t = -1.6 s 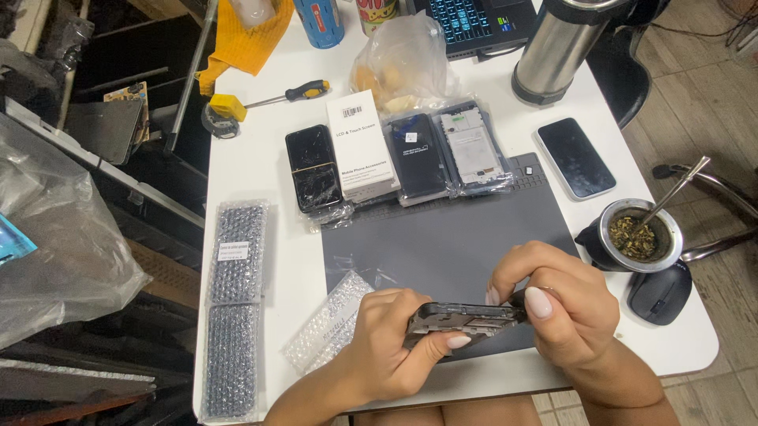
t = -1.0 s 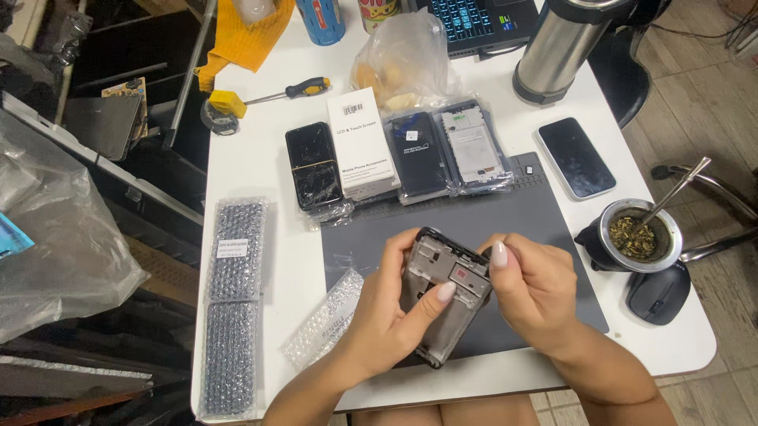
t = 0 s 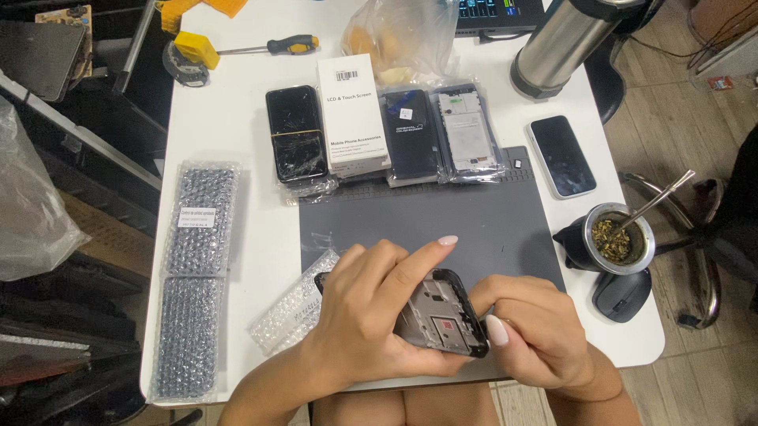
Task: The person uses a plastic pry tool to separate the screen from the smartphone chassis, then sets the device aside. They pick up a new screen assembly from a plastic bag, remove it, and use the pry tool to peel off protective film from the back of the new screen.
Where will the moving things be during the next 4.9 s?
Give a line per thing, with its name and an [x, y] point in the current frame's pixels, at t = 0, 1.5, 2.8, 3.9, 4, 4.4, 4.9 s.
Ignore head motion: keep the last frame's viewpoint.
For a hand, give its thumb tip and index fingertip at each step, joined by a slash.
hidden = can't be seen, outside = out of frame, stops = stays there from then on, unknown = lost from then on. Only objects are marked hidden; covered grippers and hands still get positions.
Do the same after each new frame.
left hand: [471, 344]/[444, 240] [485, 333]/[447, 241] [487, 336]/[444, 246] [474, 328]/[438, 248] [476, 326]/[442, 252] [468, 330]/[433, 252] [476, 326]/[438, 249]
right hand: [493, 321]/[502, 338] [494, 313]/[512, 329] [497, 318]/[503, 330] [481, 305]/[493, 321] [488, 302]/[480, 316] [504, 322]/[485, 321] [490, 313]/[491, 321]

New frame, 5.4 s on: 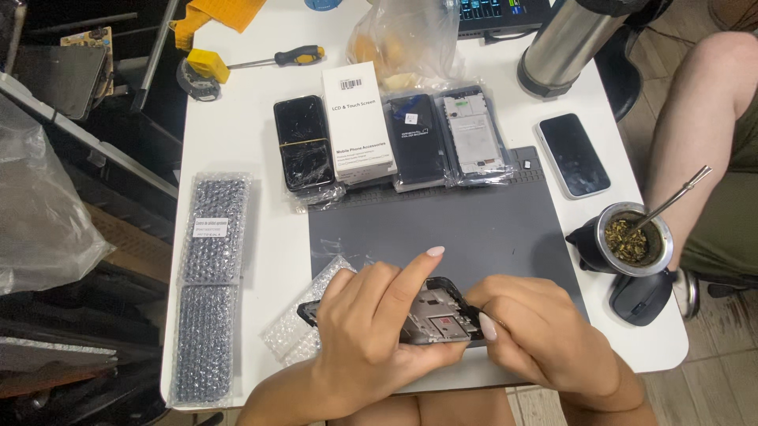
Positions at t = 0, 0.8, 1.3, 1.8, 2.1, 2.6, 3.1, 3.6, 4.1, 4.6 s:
old phone screen with metal chassis: [415, 315] [421, 329] [420, 334] [424, 332] [427, 340] [422, 332] [421, 324] [421, 319] [425, 312] [407, 319]
pick-shaped pry tool: [500, 328] [503, 335] [506, 331] [518, 328] [563, 346] [518, 344] hidden hidden hidden [548, 330]
left hand: [477, 338]/[431, 252] [463, 332]/[439, 266] [471, 339]/[443, 266] [483, 353]/[443, 263] [479, 356]/[446, 276] [481, 351]/[440, 267] [482, 337]/[438, 264] [483, 339]/[444, 260] [482, 324]/[442, 254] [467, 339]/[418, 255]
right hand: [488, 322]/[492, 329] [496, 336]/[498, 341] [496, 330]/[500, 340] [515, 328]/[500, 344] [554, 343]/[541, 365] [511, 352]/[515, 361] [489, 334]/[503, 340] [490, 322]/[501, 332] [486, 298]/[504, 317] [545, 327]/[572, 351]

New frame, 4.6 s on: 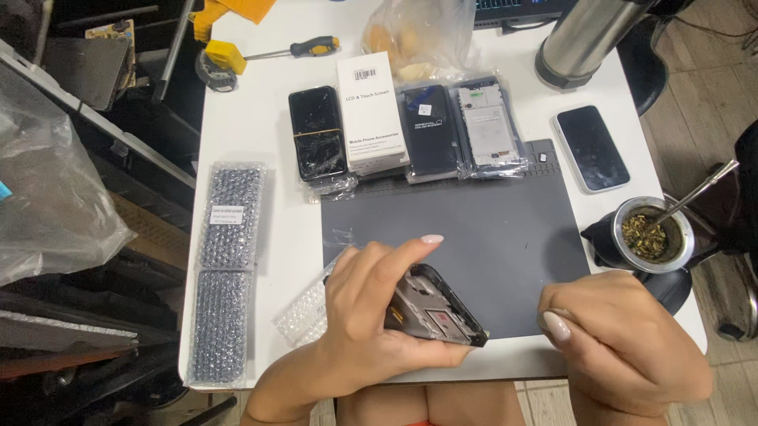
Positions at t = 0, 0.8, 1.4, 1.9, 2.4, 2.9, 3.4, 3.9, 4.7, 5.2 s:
old phone screen with metal chassis: [415, 305] [461, 413] [443, 355] [434, 368] [396, 364] [428, 354] [464, 356] [453, 384] [474, 362] [499, 351]
pick-shaped pry tool: [557, 319] [635, 422] [503, 395] [503, 393] [467, 327] [460, 301] stops
bubble wrap sleeve: [309, 308] [309, 308] [309, 308] [309, 308] [309, 308] [309, 308] [309, 308] [309, 308] [343, 300] [371, 340]
left hand: [474, 328]/[427, 242] outside/[487, 337] [445, 360]/[424, 307] [435, 398]/[409, 324] [422, 375]/[426, 334] [432, 379]/[409, 321] outside/[412, 331] [403, 390]/[413, 389] [375, 323]/[338, 272] [401, 371]/[387, 319]
right hand: [554, 317]/[582, 343] outside [494, 402]/[474, 411] [498, 394]/[477, 409] [457, 324]/[465, 356] [487, 328]/[458, 325] [497, 358]/[494, 343] [540, 404]/[481, 332] [516, 359]/[512, 329] [547, 352]/[553, 324]

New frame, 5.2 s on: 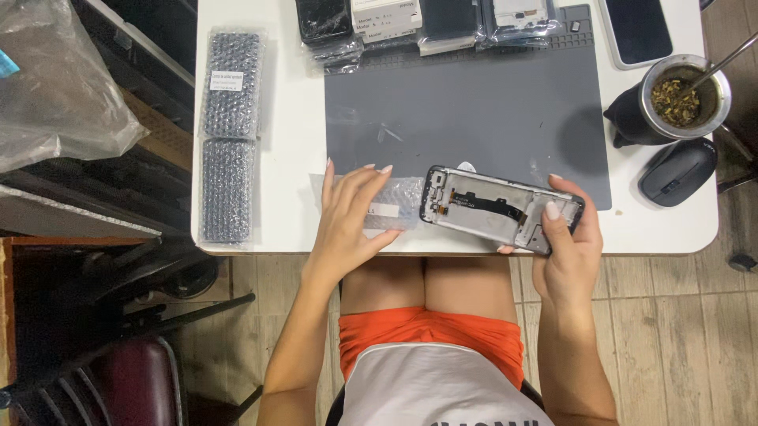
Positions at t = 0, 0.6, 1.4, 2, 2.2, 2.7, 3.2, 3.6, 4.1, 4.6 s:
old phone screen with metal chassis: [500, 211] [480, 225] [439, 222] [409, 220] [412, 216] [389, 217] [314, 178] [230, 183] [226, 194] [226, 194]
bubble wrap sleeve: [373, 202] [394, 218] [400, 226] [398, 222] [406, 217] [387, 218] [314, 179] [230, 183] [225, 196] [225, 196]
left hand: [400, 231]/[389, 170] [420, 248]/[418, 187] [439, 257]/[425, 191] [432, 231]/[404, 185] [444, 238]/[396, 176] [418, 233]/[370, 182] [339, 211]/[267, 171] [254, 200]/[195, 184] [327, 183]/[331, 186] [445, 149]/[451, 110]
right hand: [549, 207]/[559, 183] [527, 215]/[536, 183] [486, 201]/[506, 173] [419, 232]/[436, 186] [431, 224]/[456, 186] [407, 220]/[401, 212] [470, 190]/[468, 162] [502, 187]/[496, 172] [525, 172]/[531, 207] [499, 180]/[499, 175]

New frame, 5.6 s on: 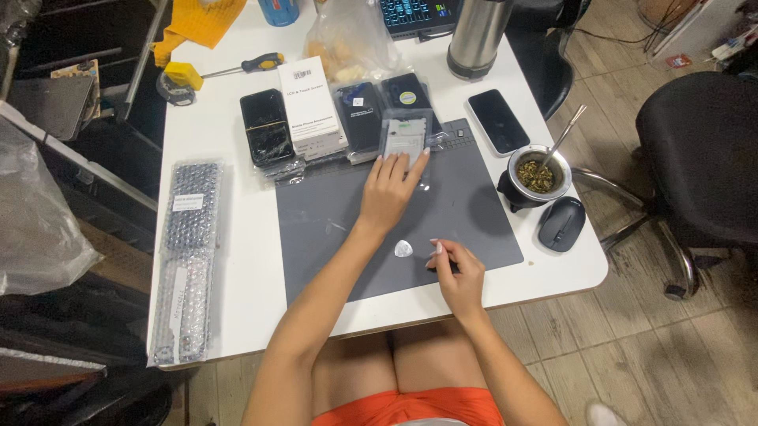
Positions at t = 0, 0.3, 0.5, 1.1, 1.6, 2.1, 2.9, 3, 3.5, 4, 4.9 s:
new screen assembly with silver back: [404, 142] [376, 189] [363, 209] [350, 217] [362, 221] [418, 185] [375, 217] [375, 217] [375, 220] [376, 220] [386, 219]
clear plastic bag with round sticker: [404, 144] [379, 189] [370, 209] [358, 218] [368, 221] [313, 194] [338, 204] stops
left hand: [414, 171]/[427, 152] [353, 199]/[339, 172] [321, 202]/[318, 189] [291, 197]/[308, 198] [300, 195]/[319, 197] [247, 202]/[257, 199] [359, 223]/[340, 201] [357, 224]/[342, 208] [355, 224]/[340, 213] [357, 224]/[342, 219] [364, 233]/[356, 234]
right hand: [440, 247]/[432, 244] [443, 245]/[444, 230] [437, 233]/[436, 217] [406, 208]/[393, 208] [401, 215]/[401, 216] [462, 183]/[452, 185] [418, 214]/[415, 207] [415, 216]/[411, 208] [409, 220]/[404, 208] [416, 218]/[406, 209] [409, 208]/[415, 183]

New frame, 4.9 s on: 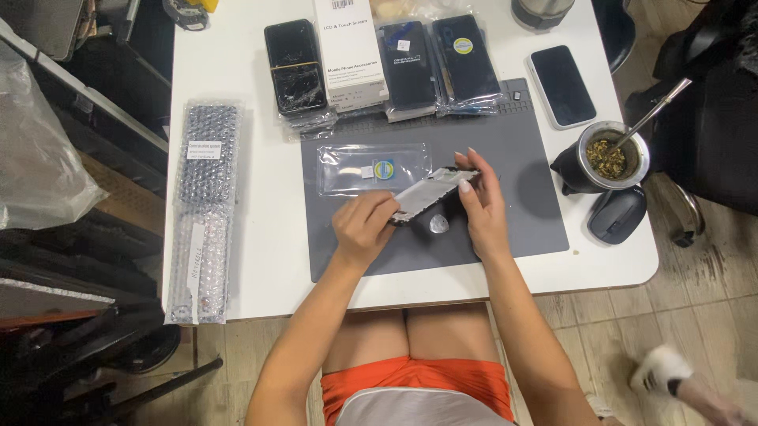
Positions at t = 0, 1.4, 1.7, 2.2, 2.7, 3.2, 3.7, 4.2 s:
new screen assembly with silver back: [431, 193] [414, 190] [413, 201] [433, 216] [432, 202] [436, 201] [430, 157] [454, 138]
left hand: [406, 206]/[397, 207] [418, 205]/[421, 208] [409, 204]/[411, 204] [395, 188]/[377, 183] [400, 192]/[390, 191] [360, 179]/[352, 186] [366, 154]/[373, 150] [400, 159]/[375, 99]
right hand: [461, 183]/[469, 154] [428, 227]/[420, 203] [439, 233]/[428, 214] [521, 211]/[471, 215] [506, 178]/[465, 174] [581, 171]/[517, 88] [495, 91]/[457, 32] [530, 77]/[517, 38]

